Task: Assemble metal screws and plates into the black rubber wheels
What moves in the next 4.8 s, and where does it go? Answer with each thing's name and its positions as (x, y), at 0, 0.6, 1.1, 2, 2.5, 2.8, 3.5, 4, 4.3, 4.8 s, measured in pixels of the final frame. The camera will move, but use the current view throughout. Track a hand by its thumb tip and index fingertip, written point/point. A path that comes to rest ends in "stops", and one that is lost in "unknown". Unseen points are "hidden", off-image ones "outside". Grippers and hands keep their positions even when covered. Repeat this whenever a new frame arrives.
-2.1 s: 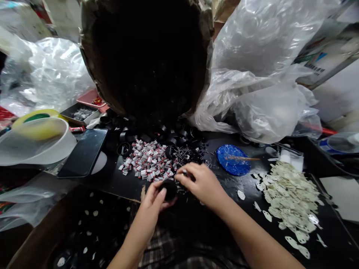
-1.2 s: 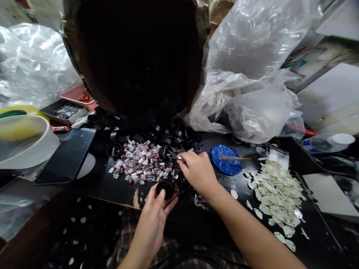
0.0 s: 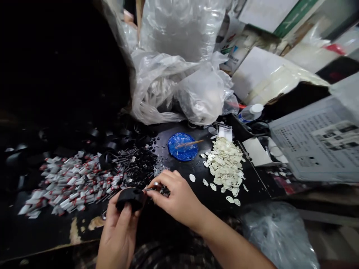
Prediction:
black rubber wheel: (130, 199) (136, 192) (142, 190) (138, 188) (94, 176) (110, 175) stops
small black screwdriver: (163, 190) (192, 149) (196, 153) (194, 166) (194, 171) (203, 173) (212, 171) (206, 172) (201, 171) (208, 168)
screw with metal spring: (145, 191) (168, 166) (182, 151) (180, 162) (179, 169) (189, 170) (196, 167) (186, 160) (183, 158) (191, 160)
left hand: (127, 200)/(125, 192) (135, 193)/(132, 185) (138, 191)/(137, 183) (136, 196)/(137, 180) (108, 176)/(102, 165) (178, 164)/(172, 162) (182, 158)/(179, 160) (183, 158)/(180, 157) (182, 159)/(178, 157) (187, 162)/(181, 158)
right hand: (147, 194)/(147, 192) (186, 147)/(187, 148) (186, 151)/(187, 153) (183, 162)/(184, 165) (183, 171)/(185, 171) (192, 171)/(192, 172) (201, 168)/(200, 169) (193, 165)/(191, 165) (190, 165)/(190, 165) (194, 164)/(192, 166)

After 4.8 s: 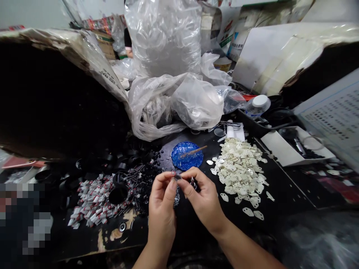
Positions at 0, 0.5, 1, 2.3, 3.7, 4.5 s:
black rubber wheel: (118, 194) (118, 194) (118, 194) (115, 199) (134, 210) (130, 208)
small black screwdriver: (194, 184) (191, 197) (182, 211) (176, 198) (198, 161) (196, 162)
screw with metal spring: (177, 177) (171, 190) (165, 198) (162, 199) (189, 160) (187, 161)
left hand: (172, 180)/(169, 175) (173, 192)/(168, 188) (167, 199)/(163, 198) (115, 199)/(111, 192) (133, 206)/(131, 200) (127, 205)/(128, 197)
right hand: (179, 180)/(178, 183) (176, 194)/(176, 196) (173, 205)/(167, 199) (166, 200)/(166, 200) (192, 160)/(194, 163) (189, 161)/(191, 161)

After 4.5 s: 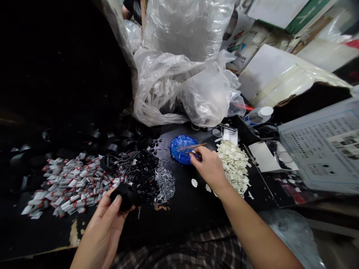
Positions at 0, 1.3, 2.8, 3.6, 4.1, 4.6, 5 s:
black rubber wheel: (124, 197) (152, 200) (129, 206) (140, 218) (141, 219) (134, 212) (145, 213)
small black screwdriver: (197, 156) (191, 194) (162, 204) (169, 211) (171, 213) (165, 208) (169, 212)
screw with metal spring: (188, 153) (169, 191) (148, 199) hidden hidden hidden hidden
left hand: (121, 193)/(120, 184) (150, 199)/(153, 190) (134, 202)/(135, 196) (138, 211)/(141, 202) (141, 211)/(148, 204) (135, 204)/(139, 198) (144, 208)/(148, 199)
right hand: (191, 154)/(192, 154) (173, 193)/(173, 194) (154, 203)/(147, 199) (153, 208)/(150, 209) (155, 213)/(155, 216) (167, 214)/(157, 208) (167, 220)/(160, 212)

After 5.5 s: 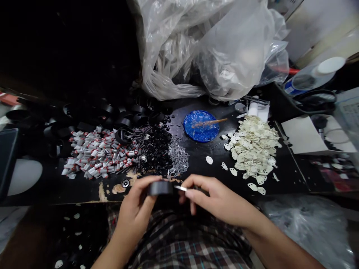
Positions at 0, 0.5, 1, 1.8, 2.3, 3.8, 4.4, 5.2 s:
black rubber wheel: (160, 189) (166, 165) (166, 170) (177, 174) (170, 161) (174, 166) (171, 166) (165, 176)
small black screwdriver: (185, 190) (189, 166) (193, 173) (191, 181) (264, 186) (199, 173) (189, 183) (182, 191)
small white plate: hidden hidden hidden hidden hidden (186, 173) (176, 173) (169, 180)
left hand: (153, 191)/(157, 179) (162, 165)/(162, 158) (164, 168)/(166, 162) (180, 183)/(178, 171) (166, 166)/(165, 158) (170, 169)/(172, 164) (169, 173)/(165, 166) (165, 181)/(163, 177)
right hand: (186, 189)/(182, 193) (187, 166)/(188, 167) (183, 170)/(182, 172) (184, 174)/(182, 182) (251, 183)/(254, 177) (186, 170)/(185, 168) (185, 179)/(177, 179) (172, 188)/(168, 192)

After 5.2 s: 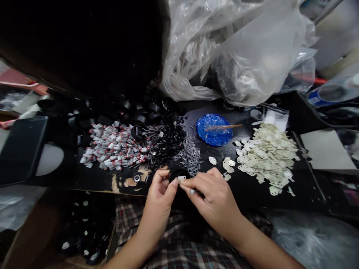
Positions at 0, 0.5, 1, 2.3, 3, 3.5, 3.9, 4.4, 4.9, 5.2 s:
black rubber wheel: hidden hidden (120, 131) (128, 166) (80, 168) (107, 137) (119, 134) (145, 164) (151, 170) (166, 169)
small black screwdriver: (195, 192) (168, 196) (178, 189) (154, 159) (166, 139) (154, 139) (178, 159) (182, 159) (185, 166) (216, 158)
screw with metal spring: hidden hidden hidden hidden hidden hidden hidden (167, 157) (166, 165) (199, 153)
left hand: (179, 180)/(175, 176) (119, 170)/(115, 153) (127, 140)/(127, 123) (126, 165)/(127, 158) (85, 167)/(81, 163) (108, 142)/(104, 135) (119, 141)/(114, 130) (145, 166)/(145, 159) (150, 171)/(149, 163) (164, 172)/(163, 163)
right hand: (185, 187)/(180, 191) (159, 193)/(153, 197) (167, 191)/(163, 196) (144, 159)/(140, 159) (160, 143)/(156, 133) (154, 139)/(146, 133) (174, 159)/(167, 155) (170, 160)/(168, 158) (172, 164)/(171, 164) (202, 152)/(203, 152)

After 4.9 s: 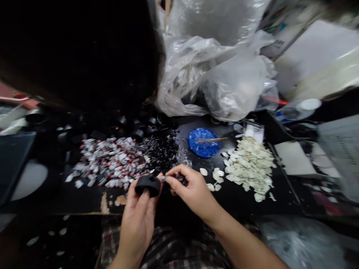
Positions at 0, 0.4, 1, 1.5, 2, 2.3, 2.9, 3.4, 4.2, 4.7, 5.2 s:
black rubber wheel: (148, 185) (162, 183) (151, 174) (170, 176) (168, 182) (169, 194) (160, 201) (152, 192) (154, 191) (156, 195) (156, 196)
small black screwdriver: (181, 179) (207, 170) (210, 144) (211, 159) (203, 178) (202, 193) (179, 183) (178, 189) (181, 194) (189, 196) (189, 193)
screw with metal spring: (163, 179) (193, 166) (193, 162) (193, 159) (180, 177) (183, 192) hidden hidden hidden hidden hidden
left hand: (147, 186)/(146, 178) (160, 185)/(158, 176) (150, 176)/(149, 169) (167, 175)/(170, 172) (165, 182)/(168, 174) (165, 194)/(169, 184) (155, 196)/(160, 188) (150, 190)/(152, 183) (151, 191)/(154, 188) (153, 193)/(157, 186) (150, 192)/(155, 186)
right hand: (168, 178)/(167, 178) (195, 164)/(196, 164) (207, 142)/(208, 143) (198, 157)/(198, 161) (184, 176)/(185, 177) (182, 197)/(178, 194) (175, 183)/(175, 182) (169, 189)/(171, 189) (172, 192)/(169, 192) (172, 194)/(170, 193) (177, 192)/(175, 195)

